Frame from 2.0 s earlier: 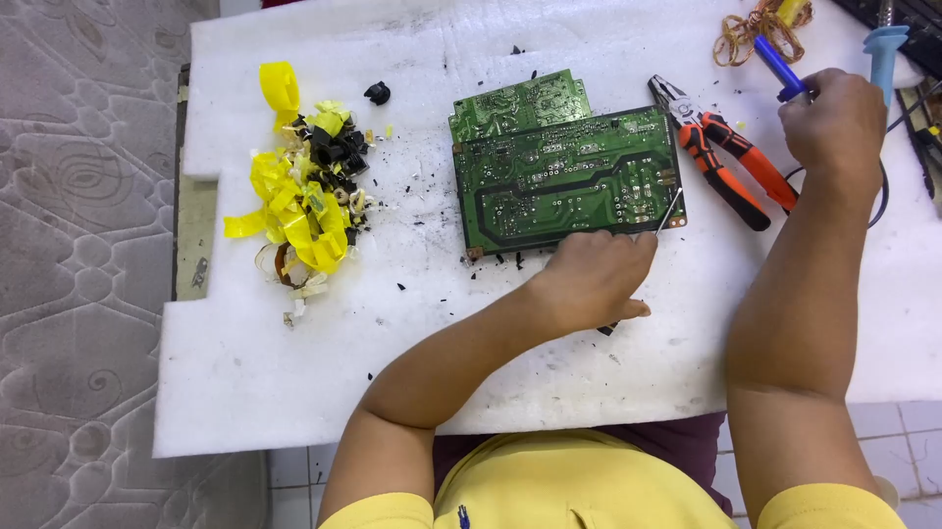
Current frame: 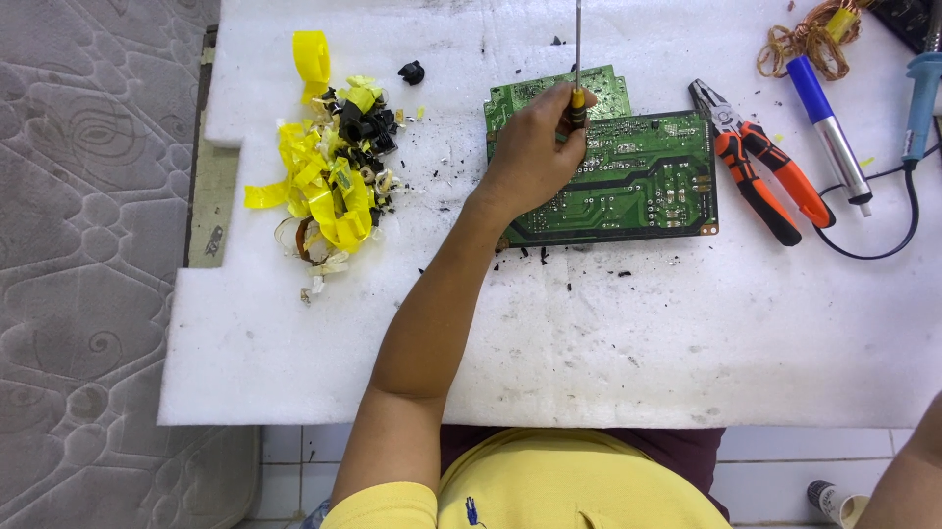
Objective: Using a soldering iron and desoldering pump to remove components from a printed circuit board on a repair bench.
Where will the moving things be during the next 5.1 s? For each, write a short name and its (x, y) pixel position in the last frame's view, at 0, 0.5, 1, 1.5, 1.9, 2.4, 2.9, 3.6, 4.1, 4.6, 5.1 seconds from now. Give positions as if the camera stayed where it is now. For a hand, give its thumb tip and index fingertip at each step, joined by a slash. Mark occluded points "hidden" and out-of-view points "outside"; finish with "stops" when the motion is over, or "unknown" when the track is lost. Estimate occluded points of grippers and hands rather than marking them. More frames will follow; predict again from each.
black and yellow screwdriver: (577, 91) (569, 74) (605, 108) (582, 86) (625, 161) (635, 163) (635, 164) (626, 157) (664, 175) (630, 140) (626, 139)
black and yellow desoldering pump: hidden (688, 68) (685, 76) (715, 89) (748, 84) (771, 85) (735, 98) (670, 115) (678, 153) (644, 141) (639, 152)
left hand: (581, 135)/(589, 105) (567, 111)/(576, 59) (606, 132)/(609, 90) (589, 112)/(604, 107) (651, 182)/(636, 132) (663, 179)/(666, 140) (639, 177)/(650, 132) (631, 168)/(652, 106) (694, 184)/(688, 161) (663, 135)/(656, 160) (661, 140)/(659, 159)

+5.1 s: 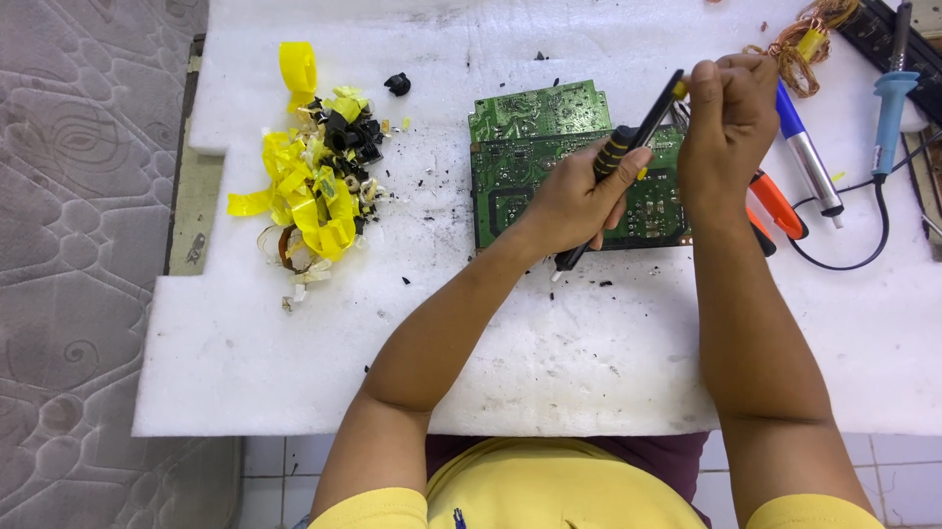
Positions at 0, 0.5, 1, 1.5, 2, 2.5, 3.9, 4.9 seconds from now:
black and yellow screwdriver: (609, 154) (605, 155) (622, 164) (610, 148) (597, 142) (509, 103) (532, 144) (619, 203)
black and yellow desoldering pump: (623, 168) (617, 162) (625, 165) (605, 157) (605, 145) (727, 96) (640, 106) (769, 132)
left hand: (642, 156)/(642, 175) (638, 152)/(637, 158) (643, 164)/(631, 150) (621, 156)/(617, 128) (627, 143)/(605, 89) (555, 90)/(562, 66) (518, 107)/(557, 150) (663, 213)/(647, 177)
right hand: (701, 63)/(687, 96) (679, 79)/(676, 66) (686, 67)/(677, 113) (634, 94)/(647, 141) (636, 101)/(642, 100) (763, 55)/(724, 66) (612, 129)/(611, 108) outside/(754, 170)

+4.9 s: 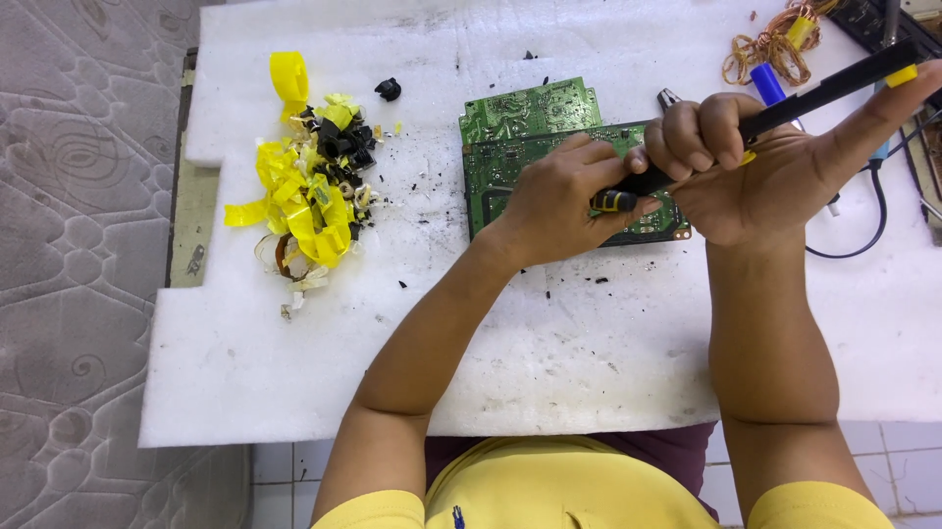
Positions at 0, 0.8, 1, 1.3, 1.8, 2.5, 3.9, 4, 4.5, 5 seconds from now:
black and yellow screwdriver: (608, 201) (609, 200) (612, 202) (613, 189) (494, 130) (495, 127) (506, 133) stops
black and yellow desoldering pump: (751, 126) (765, 154) (766, 154) (741, 119) (714, 101) (687, 98) (679, 92) (672, 95) (680, 91) (686, 89)
left hand: (652, 209)/(635, 174) (651, 197)/(642, 156) (650, 197)/(642, 159) (648, 194)/(637, 156) (529, 100)/(547, 86) (530, 97)/(554, 98) (543, 110)/(563, 104) stops
right hand: (919, 109)/(736, 165) (834, 157)/(763, 120) (820, 154)/(769, 126) (788, 109)/(722, 122) (749, 87)/(697, 96) (652, 104)/(656, 91) (650, 91)/(653, 91) (645, 95)/(645, 94) (651, 93)/(653, 89) (654, 92)/(656, 86)

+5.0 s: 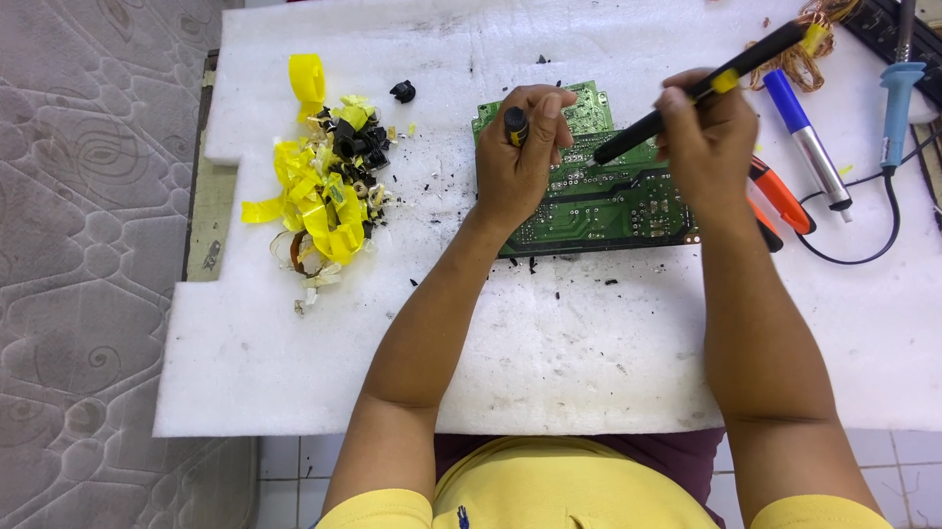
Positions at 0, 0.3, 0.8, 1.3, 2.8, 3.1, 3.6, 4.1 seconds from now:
black and yellow screwdriver: (515, 131) (515, 130) (511, 129) (511, 130) (470, 121) (471, 120) (473, 119) (476, 133)
black and yellow desoldering pump: (698, 93) (699, 93) (680, 100) (667, 107) (769, 76) (762, 78) (758, 80) (702, 93)
left hand: (553, 108)/(572, 105) (552, 106)/(572, 105) (547, 105)/(569, 103) (548, 105)/(570, 102) (506, 144)/(502, 127) (509, 145)/(507, 130) (507, 143)/(506, 127) (500, 149)/(490, 140)
right hand: (666, 94)/(668, 89) (670, 89)/(673, 86) (653, 94)/(658, 90) (639, 106)/(643, 100) (762, 59)/(755, 58) (738, 69)/(733, 67) (739, 66)/(736, 65) (667, 92)/(669, 88)

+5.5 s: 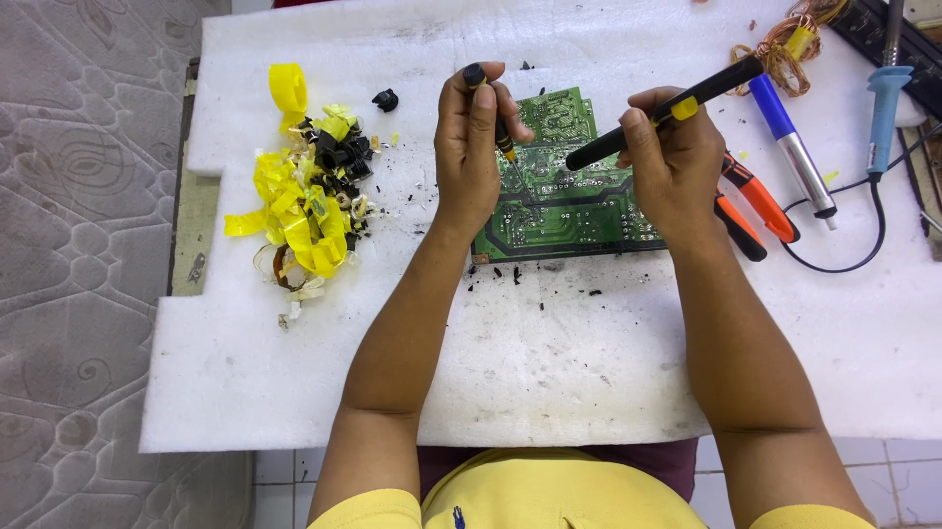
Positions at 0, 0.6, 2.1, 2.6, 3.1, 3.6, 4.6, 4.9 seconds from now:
black and yellow screwdriver: (497, 132) (475, 120) (452, 157) (445, 135) (454, 70) (479, 145) (504, 133) (498, 131)
black and yellow desoldering pump: (664, 113) (656, 115) (693, 106) (694, 105) (609, 118) (672, 125) (663, 133) (652, 136)
left hand: (485, 95)/(504, 71) (504, 111)/(493, 100) (477, 178)/(457, 171) (477, 151)/(456, 142) (456, 74)/(476, 42) (453, 121)/(452, 80) (520, 140)/(524, 108) (514, 137)/(516, 105)
right hand: (626, 113)/(631, 106) (630, 115)/(627, 106) (696, 81)/(672, 101) (691, 76)/(677, 89) (583, 118)/(582, 116) (651, 119)/(639, 114) (635, 127)/(627, 123) (625, 129)/(621, 123)

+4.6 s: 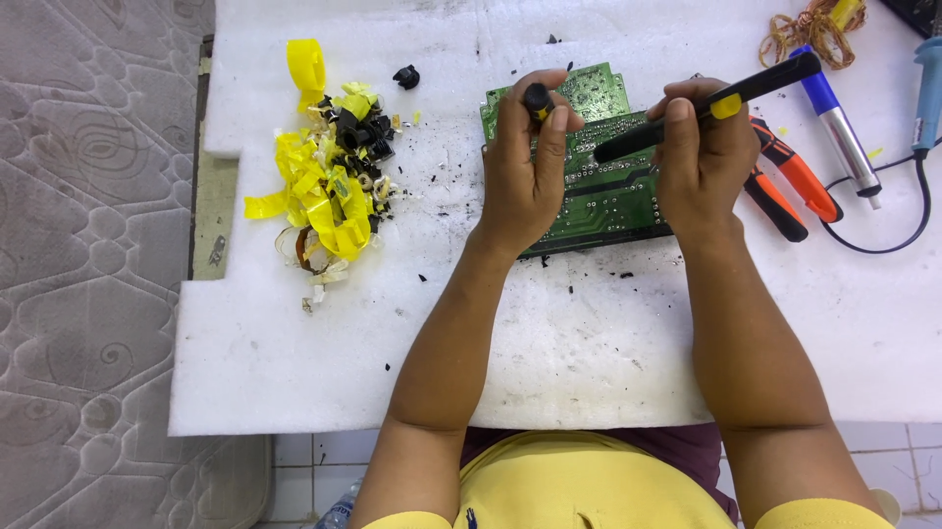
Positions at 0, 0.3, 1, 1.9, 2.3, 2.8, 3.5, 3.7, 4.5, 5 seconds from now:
black and yellow screwdriver: (540, 110) (533, 108) (533, 113) (529, 109) (529, 108) (512, 108) (582, 126) stops
black and yellow desoldering pump: (706, 109) (693, 112) (697, 114) (707, 110) (722, 103) (736, 102) (756, 89) (733, 98) (746, 88) (725, 70)
left hand: (557, 117)/(562, 83) (551, 114)/(554, 80) (550, 119)/(552, 76) (544, 116)/(546, 75) (545, 115)/(548, 81) (534, 113)/(523, 70) (601, 138)/(599, 95) stops
right hand: (677, 103)/(667, 99) (665, 106)/(660, 99) (674, 108)/(663, 97) (682, 105)/(674, 92) (693, 96)/(689, 86) (708, 91)/(708, 79) (730, 79)/(729, 70) (708, 87)/(707, 76) (711, 80)/(714, 77) (686, 93)/(693, 71)

